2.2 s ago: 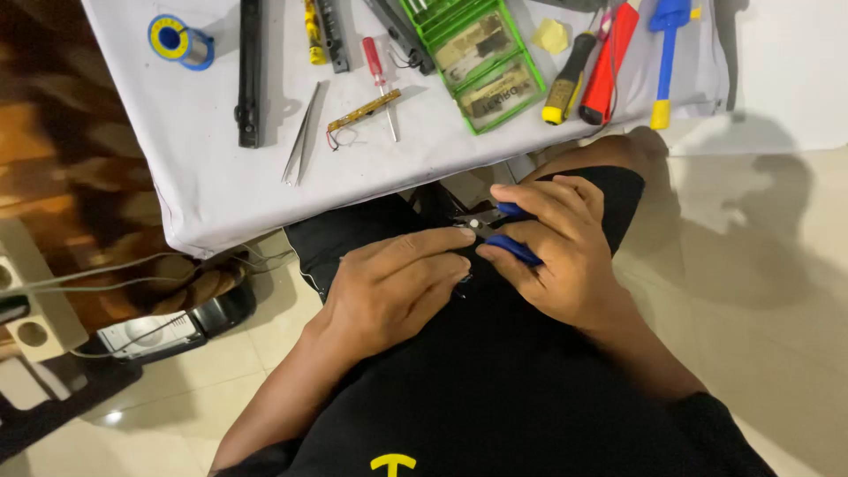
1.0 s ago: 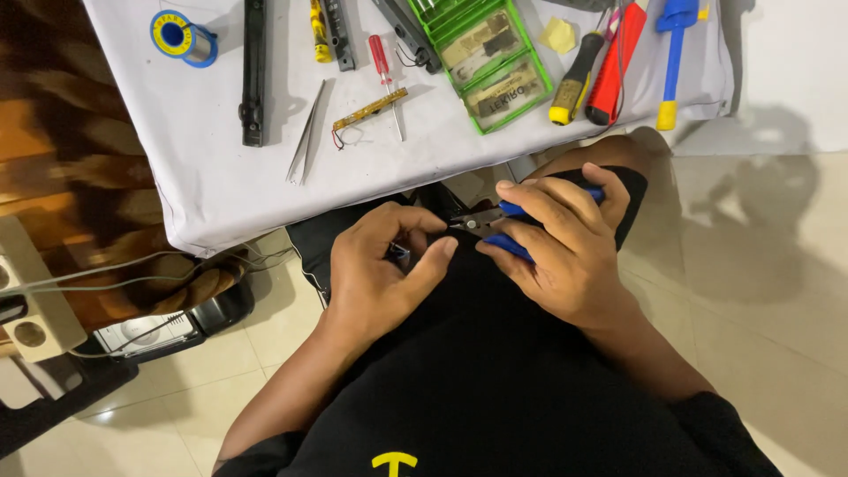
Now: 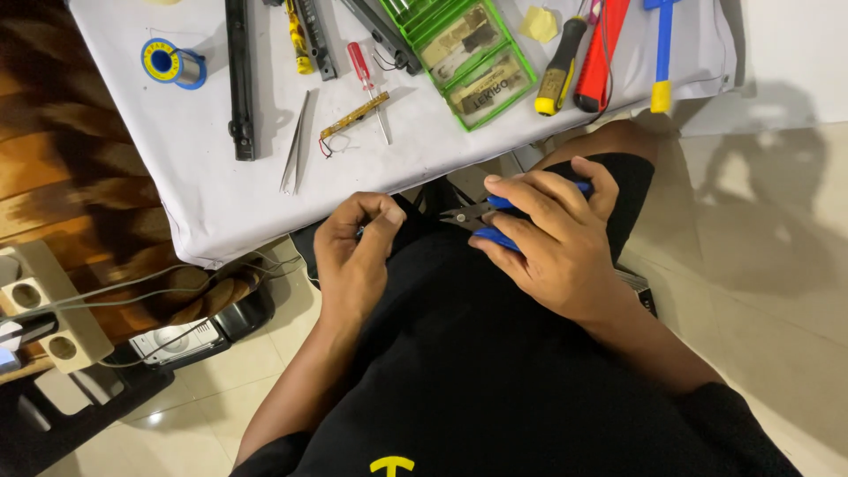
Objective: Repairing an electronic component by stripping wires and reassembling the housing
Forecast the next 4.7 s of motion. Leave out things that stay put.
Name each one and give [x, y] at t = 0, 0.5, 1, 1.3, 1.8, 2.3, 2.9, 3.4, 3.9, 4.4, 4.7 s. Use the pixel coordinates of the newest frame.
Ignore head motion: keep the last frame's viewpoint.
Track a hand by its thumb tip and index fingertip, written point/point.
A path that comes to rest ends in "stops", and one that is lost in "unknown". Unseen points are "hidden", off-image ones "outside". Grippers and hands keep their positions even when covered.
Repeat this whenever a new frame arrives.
blue-handled wire cutters: [485, 219] [488, 219] [474, 233] [502, 217] [476, 241] [492, 220] [475, 224] [473, 224] [487, 227] [480, 237] [469, 235]
narrow circuit strip with thin wires: [362, 233] [391, 243] [410, 252] [431, 258] [453, 274] [434, 255] [399, 226] [406, 224] [415, 225] [409, 230] [401, 230]
left hand: [392, 213]/[397, 223] [444, 232]/[437, 214] [459, 245]/[450, 240] [473, 249]/[469, 231] [482, 269]/[471, 261] [468, 246]/[464, 234] [423, 227]/[421, 227] [429, 223]/[427, 217] [443, 225]/[439, 218] [436, 231]/[434, 227] [425, 231]/[423, 228]
right hand: [468, 227]/[497, 225] [468, 231]/[486, 227] [451, 251]/[472, 239] [475, 237]/[486, 229] [459, 258]/[472, 246] [478, 236]/[481, 231] [455, 247]/[474, 228] [457, 239]/[482, 239] [476, 239]/[498, 244] [471, 249]/[501, 271] [457, 250]/[486, 263]

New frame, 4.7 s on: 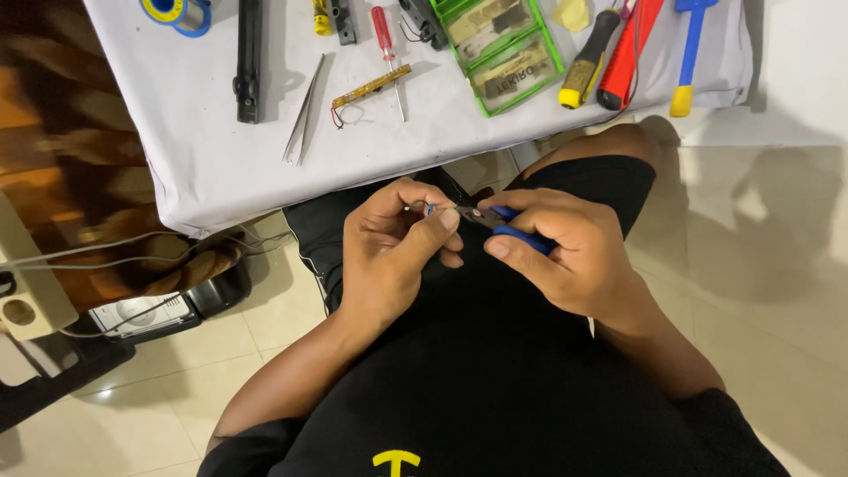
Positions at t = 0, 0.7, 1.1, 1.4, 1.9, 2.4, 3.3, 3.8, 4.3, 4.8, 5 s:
blue-handled wire cutters: [498, 223] [502, 224] [504, 222] [504, 219] [504, 220] [505, 218] [506, 221] [558, 192] [515, 235] [521, 229] [517, 227]
narrow circuit strip with thin wires: [427, 212] [424, 217] [426, 217] [427, 216] [425, 229] [432, 226] [439, 237] [429, 263] [429, 267] [442, 231] [443, 227]
left hand: [452, 215]/[449, 211] [454, 214]/[451, 208] [453, 206]/[454, 201] [454, 203]/[456, 199] [457, 203]/[462, 199] [454, 201]/[464, 201] [446, 204]/[462, 202] [464, 236]/[461, 234] [464, 237]/[463, 230] [478, 219]/[477, 214] [476, 219]/[475, 214]
right hand: [485, 237]/[511, 253] [489, 236]/[512, 251] [492, 232]/[515, 247] [490, 229]/[513, 246] [489, 230]/[515, 240] [490, 227]/[519, 238] [493, 227]/[523, 241] [528, 194]/[555, 215] [496, 248]/[524, 251] [508, 242]/[530, 250] [505, 240]/[529, 248]

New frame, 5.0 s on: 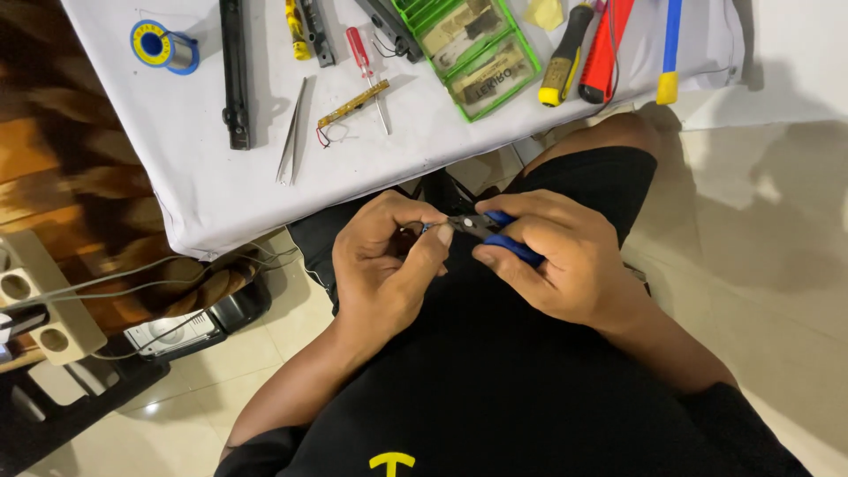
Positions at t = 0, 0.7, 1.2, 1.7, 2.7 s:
blue-handled wire cutters: [490, 231] [464, 222] [487, 228] [491, 235] [499, 216]
narrow circuit strip with thin wires: [413, 237] [381, 234] [413, 268] [430, 289] [418, 262]
left hand: [445, 227]/[444, 222] [418, 213]/[415, 207] [439, 222]/[439, 221] [469, 249]/[473, 230] [442, 219]/[440, 212]
right hand: [478, 245]/[505, 250] [457, 233]/[487, 244] [468, 245]/[502, 246] [477, 252]/[489, 241] [484, 231]/[502, 223]

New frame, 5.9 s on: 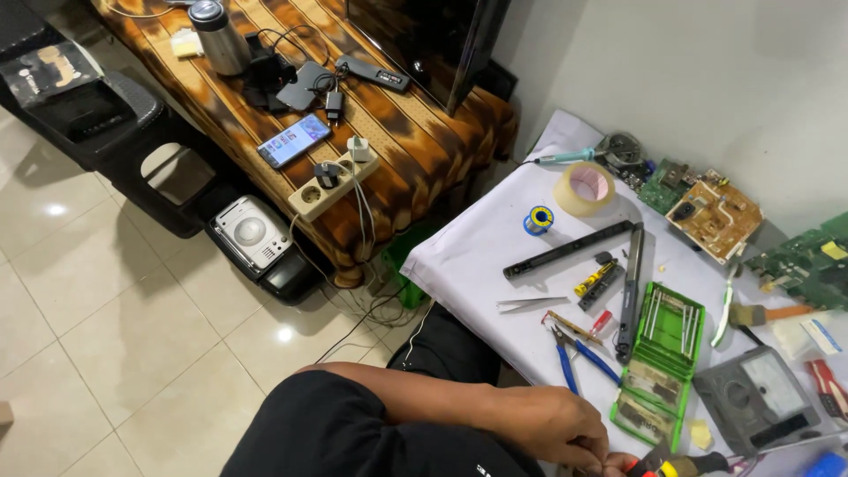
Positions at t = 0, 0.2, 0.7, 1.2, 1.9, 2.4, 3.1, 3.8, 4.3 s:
narrow circuit strip with thin wires: hidden hidden [574, 436] [588, 440] [579, 439] [579, 446] [558, 434] [529, 419] [560, 423]
red utility knife: hidden [636, 472] outside outside [623, 475] outside outside outside outside
left hand: [592, 465]/[598, 461] [602, 461]/[603, 457] [589, 427]/[586, 423] [600, 433]/[598, 427] [593, 432]/[591, 429] [591, 443]/[589, 441] [569, 424]/[570, 423] [542, 390]/[552, 401] [578, 414]/[593, 396]

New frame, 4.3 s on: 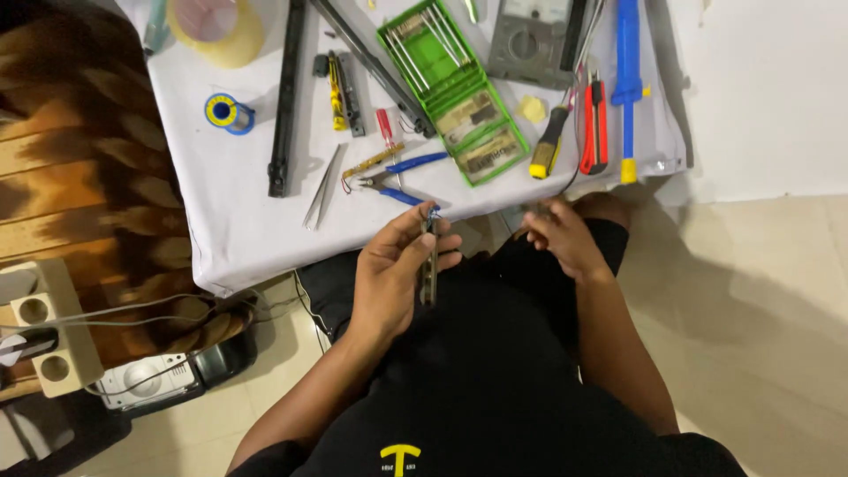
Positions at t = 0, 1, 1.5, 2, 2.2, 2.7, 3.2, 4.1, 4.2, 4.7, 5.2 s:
narrow circuit strip with thin wires: [429, 258] [464, 241] [433, 266] [434, 241] [421, 252] [398, 243] [459, 266] [460, 265] [465, 263] [466, 264] [454, 263]
red test lead clip: hidden hidden hidden [519, 246] [478, 267] [457, 267] [505, 274] [538, 263] [540, 259] [535, 260] [524, 254]
left hand: [431, 237]/[429, 205] [498, 243]/[501, 238] [452, 230]/[457, 227] [469, 251]/[472, 218] [455, 248]/[457, 243] [433, 241]/[431, 233] [485, 273]/[485, 259] [465, 267]/[463, 234] [470, 270]/[468, 239] [477, 270]/[472, 246] [475, 256]/[470, 254]
right hand: [527, 212]/[536, 203] [529, 225]/[498, 260] [602, 218]/[598, 219] [522, 269]/[510, 258] [484, 283]/[478, 280] [580, 238]/[562, 201] [502, 269]/[516, 224] [499, 268]/[524, 220] [498, 264]/[523, 217] [495, 262]/[514, 221] [490, 256]/[511, 210]

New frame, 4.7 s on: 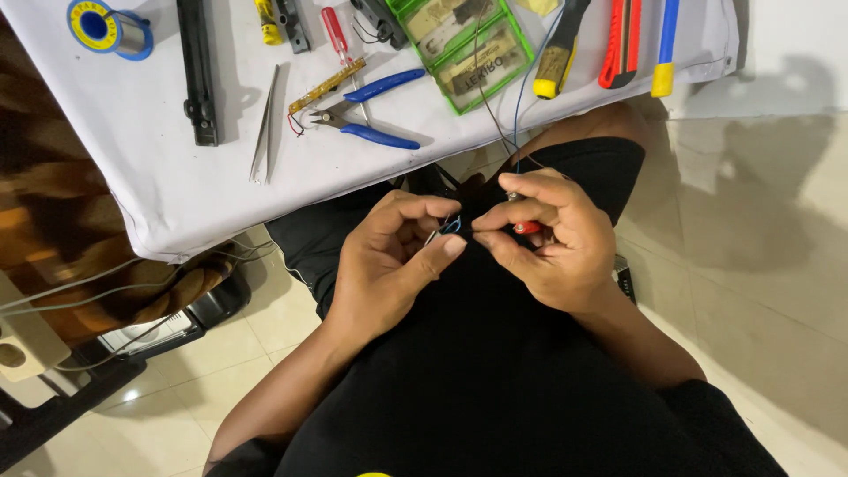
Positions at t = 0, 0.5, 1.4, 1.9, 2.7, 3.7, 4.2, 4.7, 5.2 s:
narrow circuit strip with thin wires: [441, 233] [426, 234] [418, 251] [405, 214] [414, 245] [418, 223] [445, 223] hidden hidden
red test lead clip: [527, 228] [513, 222] [452, 208] [458, 203] [456, 214] hidden hidden [411, 181] hidden
black test lead clip: [514, 197] [507, 187] [469, 184] [487, 175] [503, 193] [567, 204] [479, 231] [501, 237] [509, 246]
left hand: [455, 241]/[448, 209] [452, 224]/[446, 221] [429, 204]/[430, 194] [431, 198]/[431, 191] [429, 201]/[429, 187] [442, 206]/[446, 194] [449, 209]/[456, 199] stops
right hand: [477, 230]/[500, 178] [471, 224]/[496, 164] [468, 220]/[466, 167] [478, 208]/[475, 156] [468, 227]/[498, 179] [532, 198]/[532, 176] [467, 236]/[467, 207] [467, 236]/[462, 225] [465, 236]/[449, 228]

